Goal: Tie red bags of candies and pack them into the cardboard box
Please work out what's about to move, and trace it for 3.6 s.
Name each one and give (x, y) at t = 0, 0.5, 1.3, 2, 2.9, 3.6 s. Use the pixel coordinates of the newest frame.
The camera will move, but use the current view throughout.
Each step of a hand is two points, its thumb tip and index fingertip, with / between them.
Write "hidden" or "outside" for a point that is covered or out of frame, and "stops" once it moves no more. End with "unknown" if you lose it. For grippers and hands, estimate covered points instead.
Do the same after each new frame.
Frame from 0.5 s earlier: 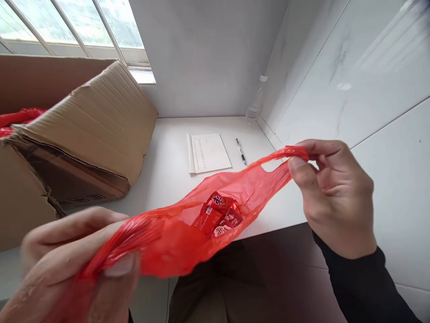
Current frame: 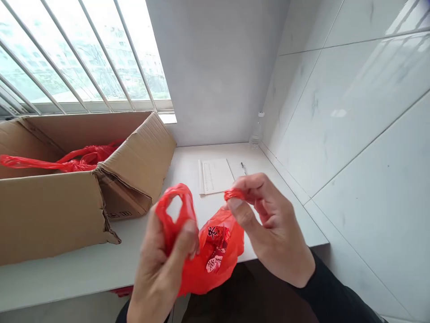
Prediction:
red plastic bag of candies: (210, 251) (213, 268) (205, 260) (207, 254) (208, 229) (202, 243)
left hand: (197, 226)/(181, 191) (214, 218)/(211, 243) (211, 232)/(213, 232) (189, 228)/(198, 210) (202, 235)/(204, 213) (167, 217)/(164, 196)
right hand: (231, 201)/(232, 199) (212, 220)/(203, 204) (215, 225)/(207, 213) (219, 212)/(224, 219) (208, 230)/(201, 214) (210, 237)/(212, 223)

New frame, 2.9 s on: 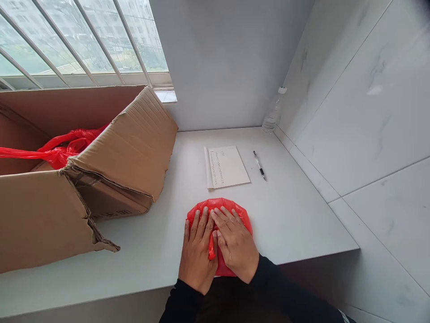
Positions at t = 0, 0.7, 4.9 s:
red plastic bag of candies: (219, 231) (215, 249) (75, 235)
left hand: (212, 237)/(215, 213) (170, 232)/(164, 203) outside
right hand: (220, 233)/(210, 213) (225, 245)/(225, 226) (88, 153)/(125, 173)

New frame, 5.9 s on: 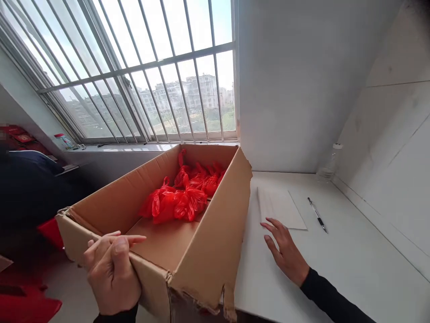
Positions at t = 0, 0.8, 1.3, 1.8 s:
large open cardboard box: (168, 229) (179, 211) (182, 205) (182, 205)

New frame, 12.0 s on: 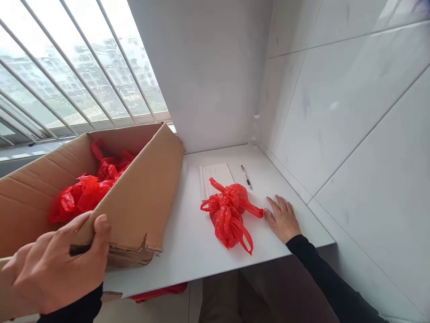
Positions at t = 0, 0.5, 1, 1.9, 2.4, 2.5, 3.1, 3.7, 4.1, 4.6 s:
red plastic bag with looped handles: (226, 225) (226, 225) (226, 225) (236, 223) (236, 230) (231, 230) (226, 234) (227, 230) (234, 227) (238, 230)
knotted red plastic bag: (236, 196) (236, 196) (235, 196) (173, 220) stops
right hand: (267, 210)/(267, 199) (268, 209)/(264, 200) (245, 197)/(236, 181) (235, 207)/(235, 209) (240, 224)/(234, 206) (245, 222)/(238, 209) (250, 217)/(250, 219) (258, 211)/(258, 211) (258, 208)/(259, 213) (264, 209)/(265, 215)

